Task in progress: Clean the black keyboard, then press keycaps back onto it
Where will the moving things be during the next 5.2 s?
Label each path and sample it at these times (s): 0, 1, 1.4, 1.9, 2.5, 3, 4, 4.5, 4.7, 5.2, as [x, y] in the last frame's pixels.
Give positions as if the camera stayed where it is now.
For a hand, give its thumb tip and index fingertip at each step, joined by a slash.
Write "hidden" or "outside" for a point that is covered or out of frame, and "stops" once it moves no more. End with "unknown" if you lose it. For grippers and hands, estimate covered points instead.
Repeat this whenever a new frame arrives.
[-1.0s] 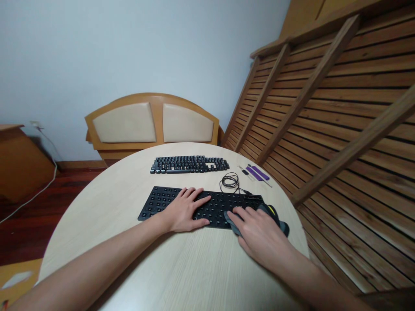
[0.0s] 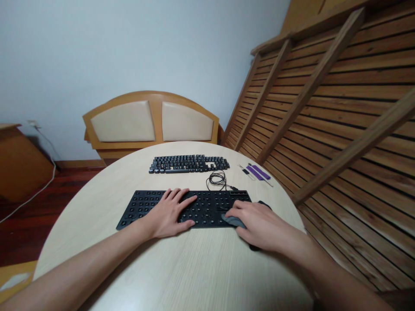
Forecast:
grey and yellow cleaning cloth: [241, 220] [257, 232] [274, 220] [255, 202] [265, 231] [261, 208] [271, 225] [287, 249] [285, 240] [267, 223]
right hand: [241, 223]/[227, 217] [261, 242]/[238, 223] [280, 221]/[262, 214] [255, 204]/[245, 196] [268, 230]/[259, 226] [260, 209]/[250, 202] [252, 201]/[246, 198] [262, 220]/[257, 221] [257, 209]/[250, 207] [244, 197]/[241, 196]

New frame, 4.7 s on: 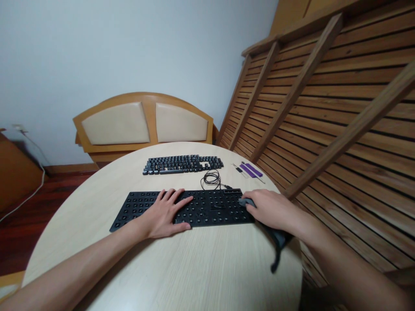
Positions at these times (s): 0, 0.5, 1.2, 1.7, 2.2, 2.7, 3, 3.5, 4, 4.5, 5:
grey and yellow cleaning cloth: [276, 233] [259, 218] [260, 225] [278, 255] [249, 216] [241, 207] [238, 207] [228, 198] [234, 204] [222, 198] [251, 152]
right hand: [250, 205]/[243, 203] [237, 195]/[234, 194] [240, 196]/[238, 199] [247, 217]/[244, 223] [232, 213]/[234, 191] [239, 190]/[237, 187] [237, 202]/[233, 181] [232, 205]/[223, 194] [233, 187]/[234, 176] [229, 206]/[224, 195] [250, 152]/[250, 146]

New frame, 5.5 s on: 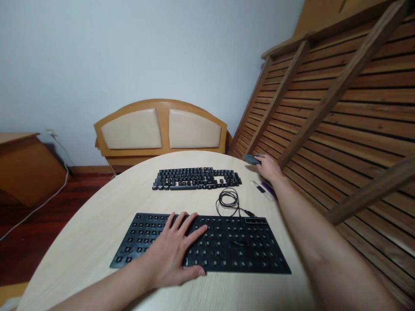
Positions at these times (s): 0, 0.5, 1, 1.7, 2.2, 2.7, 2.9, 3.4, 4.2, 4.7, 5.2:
grey and yellow cleaning cloth: [253, 161] [248, 170] [253, 173] stops
black keyboard base: [201, 242] [201, 242] [202, 261] [218, 287] stops
small black keycap: hidden [153, 188] [153, 188] [153, 189] [153, 188] [155, 191] [159, 227] [137, 261] [134, 273] [133, 281] [132, 285]
left hand: [204, 275]/[207, 227] [204, 277]/[208, 227] [215, 285]/[213, 231] [161, 188]/[162, 184] [155, 189]/[155, 185] [157, 192]/[157, 190] [160, 221]/[165, 218] [139, 255]/[142, 252] [139, 266]/[139, 263] [139, 271]/[139, 265] [137, 275]/[135, 268]
right hand: [256, 164]/[254, 158] [247, 166]/[250, 164] [236, 175]/[235, 175] [215, 231]/[212, 210] [219, 231]/[215, 209] [220, 230]/[219, 210] [222, 228]/[220, 210] [193, 283]/[187, 231] unknown

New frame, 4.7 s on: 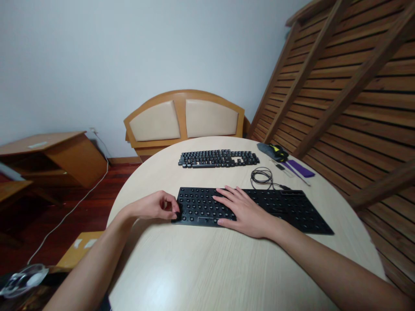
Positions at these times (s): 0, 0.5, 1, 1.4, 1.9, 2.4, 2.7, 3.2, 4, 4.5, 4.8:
small black keycap: [184, 166] [184, 166] [184, 166] [184, 166] [184, 166] [184, 166] [184, 165] [186, 173] [187, 208] stops
left hand: [178, 218]/[176, 217] [177, 221]/[174, 218] [178, 221]/[175, 220] [176, 221]/[177, 219] [179, 217]/[177, 215] [185, 168]/[185, 164] [185, 169]/[185, 165] [188, 176]/[187, 175] [188, 213]/[188, 212] stops
right hand: [218, 225]/[213, 198] [219, 214]/[212, 199] [220, 214]/[212, 199] unknown

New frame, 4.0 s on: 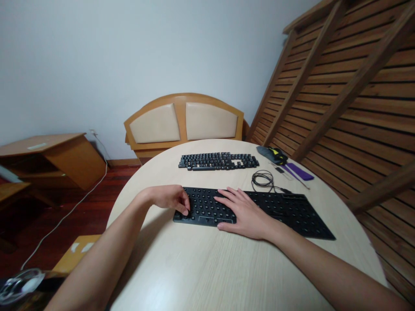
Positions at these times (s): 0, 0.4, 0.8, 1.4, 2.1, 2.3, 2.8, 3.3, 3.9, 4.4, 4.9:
small black keycap: [189, 168] [189, 168] [189, 168] [189, 168] [189, 168] [189, 168] [189, 168] [189, 168] [187, 175] [198, 203] [196, 211]
left hand: [188, 216]/[188, 215] [186, 216]/[187, 215] [187, 216]/[187, 216] [186, 218]/[187, 216] [186, 220]/[186, 216] [186, 220]/[187, 216] [193, 198]/[190, 197] [187, 173]/[190, 165] [187, 176]/[187, 176] [196, 204]/[199, 205] [194, 213]/[196, 214]

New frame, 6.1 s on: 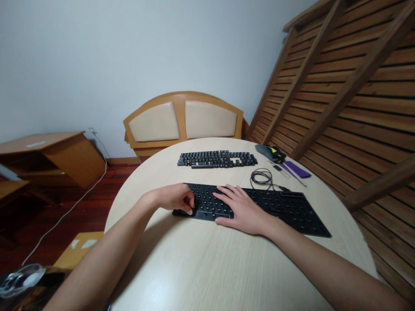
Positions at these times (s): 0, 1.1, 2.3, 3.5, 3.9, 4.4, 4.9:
black spacebar keycap: [202, 167] [203, 167] [216, 200] [216, 212] stops
left hand: [190, 214]/[192, 212] [195, 170]/[196, 164] [205, 202]/[207, 202] [204, 213]/[207, 212] [203, 214]/[206, 212] [203, 217]/[207, 212] [204, 218]/[204, 215]
right hand: [216, 223]/[213, 195] [216, 223]/[213, 194] [228, 202]/[225, 197] [227, 217]/[226, 214] [226, 220]/[226, 217] stops

